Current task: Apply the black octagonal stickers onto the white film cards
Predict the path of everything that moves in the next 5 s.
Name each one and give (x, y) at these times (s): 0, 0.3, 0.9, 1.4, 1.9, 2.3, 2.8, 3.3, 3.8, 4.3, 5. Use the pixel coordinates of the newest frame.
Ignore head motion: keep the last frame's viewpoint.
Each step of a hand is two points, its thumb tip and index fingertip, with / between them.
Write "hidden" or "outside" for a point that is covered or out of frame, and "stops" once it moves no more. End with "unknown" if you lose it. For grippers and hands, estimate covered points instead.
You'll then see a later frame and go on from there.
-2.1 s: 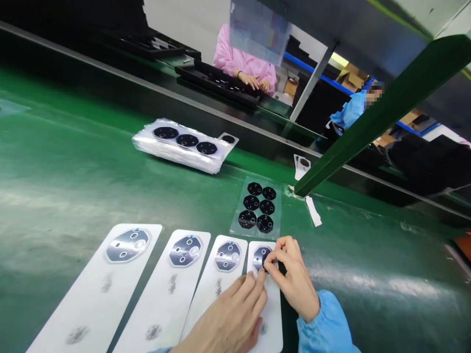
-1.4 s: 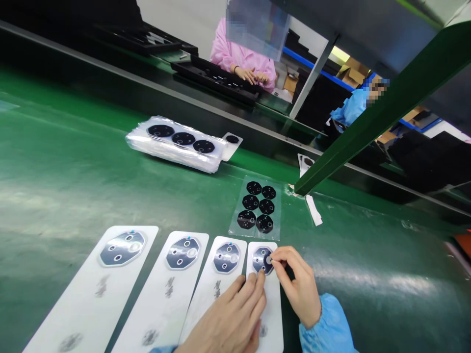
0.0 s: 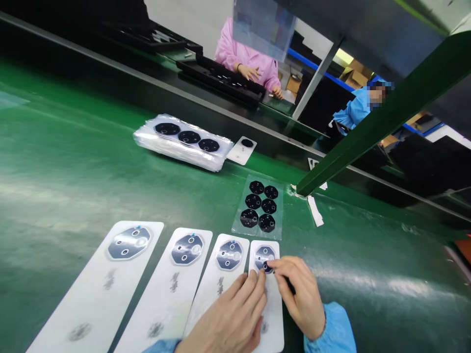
left hand: (264, 311)/(266, 287) (264, 311)/(266, 287) (264, 310)/(263, 283) (262, 309)/(264, 288) (263, 305)/(265, 289) (262, 304)/(265, 290) (263, 304)/(265, 290) (262, 303)/(266, 287) (265, 306)/(266, 284) (265, 307)/(265, 285) (261, 297)/(261, 275)
right hand: (282, 274)/(274, 276) (283, 270)/(275, 271) (272, 254)/(264, 258) (279, 262)/(270, 265) (279, 262)/(269, 266) (276, 262)/(267, 267) (278, 262)/(269, 268) (291, 258)/(286, 264) (281, 279)/(273, 284) (280, 281)/(270, 287) (276, 255)/(269, 260)

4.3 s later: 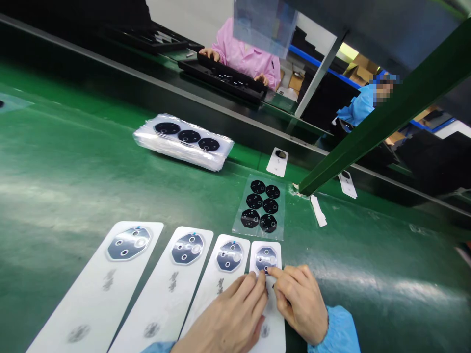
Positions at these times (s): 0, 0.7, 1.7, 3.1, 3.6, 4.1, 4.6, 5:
left hand: (265, 310)/(266, 287) (262, 300)/(262, 277) (259, 300)/(262, 281) (211, 309)/(226, 286) (213, 312)/(225, 289) (212, 310)/(225, 288) stops
right hand: (282, 284)/(271, 289) (277, 256)/(270, 262) (271, 254)/(261, 261) (239, 264)/(238, 261) (239, 260)/(225, 265) (239, 258)/(225, 264) (238, 258)/(224, 267) (240, 254)/(232, 264)

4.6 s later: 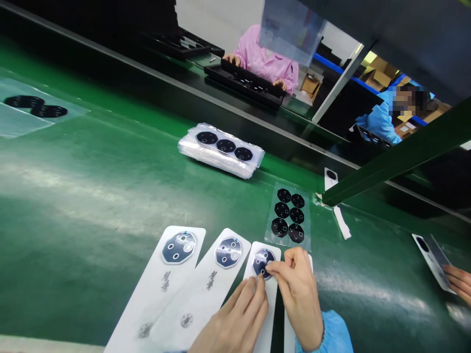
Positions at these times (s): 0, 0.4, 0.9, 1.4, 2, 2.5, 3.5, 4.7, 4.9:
white film card with octagonal sticker: (204, 290) (204, 290) (204, 290) (204, 290) (204, 290) (204, 290) (217, 293) stops
left hand: (258, 315)/(265, 293) (259, 312)/(265, 291) (252, 303)/(261, 279) (260, 304)/(263, 280) (261, 305)/(263, 281) (260, 304)/(262, 281) outside/(226, 322) (205, 310)/(219, 290) (206, 310)/(218, 291)
right hand: (277, 267)/(265, 274) (280, 263)/(273, 272) (276, 257)/(273, 269) (271, 257)/(260, 263) (272, 255)/(261, 265) (271, 253)/(262, 263) (250, 280)/(250, 274) (234, 267)/(219, 269) (237, 263)/(221, 266)

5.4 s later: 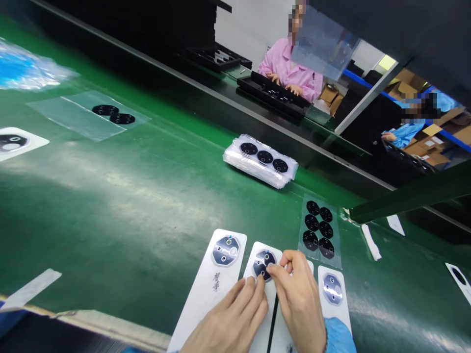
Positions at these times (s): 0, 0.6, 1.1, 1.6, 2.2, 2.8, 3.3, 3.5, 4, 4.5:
left hand: (259, 313)/(264, 295) (259, 316)/(264, 296) (249, 304)/(260, 288) (246, 298)/(258, 283) (249, 296)/(259, 281) (251, 296)/(259, 282) (249, 296)/(260, 282) (249, 296)/(260, 281) (243, 296)/(259, 284) (247, 292)/(256, 287)
right hand: (282, 273)/(267, 274) (279, 272)/(267, 278) (286, 256)/(281, 270) (275, 257)/(269, 259) (275, 255)/(267, 262) (274, 258)/(262, 262) (274, 258)/(262, 262) (275, 259)/(262, 263) (277, 254)/(266, 262) (301, 255)/(295, 279)

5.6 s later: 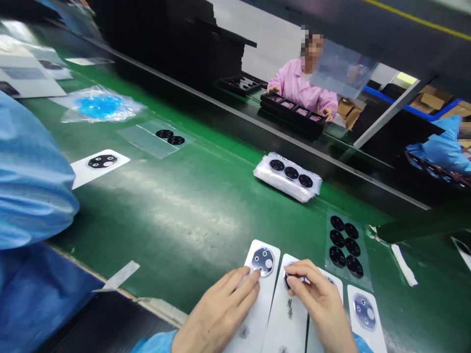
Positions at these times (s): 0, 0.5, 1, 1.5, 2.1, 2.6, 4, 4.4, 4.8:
left hand: (251, 295)/(260, 287) (247, 297)/(261, 288) (244, 301)/(260, 291) (248, 302)/(261, 290) (249, 303)/(259, 290) (248, 297)/(258, 293) (245, 284)/(253, 278) stops
right hand: (291, 277)/(283, 272) (277, 266)/(276, 273) (273, 264)/(262, 273) (274, 261)/(264, 269) (273, 263)/(264, 272) (293, 252)/(290, 270) (267, 256)/(260, 262) (271, 247)/(266, 254) (265, 252)/(256, 260)

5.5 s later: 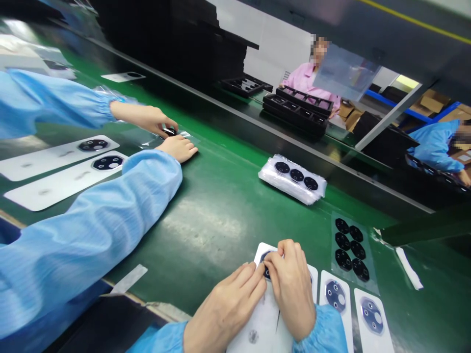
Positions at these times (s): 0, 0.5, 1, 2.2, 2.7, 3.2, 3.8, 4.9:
left hand: (254, 287)/(265, 282) (254, 288)/(264, 284) (255, 284)/(262, 288) (246, 265)/(248, 260) (247, 262)/(248, 251) (262, 283)/(266, 240) (263, 293)/(270, 238) (267, 290)/(265, 235)
right hand: (275, 259)/(266, 268) (335, 256)/(330, 273) (327, 286)/(334, 301) unknown

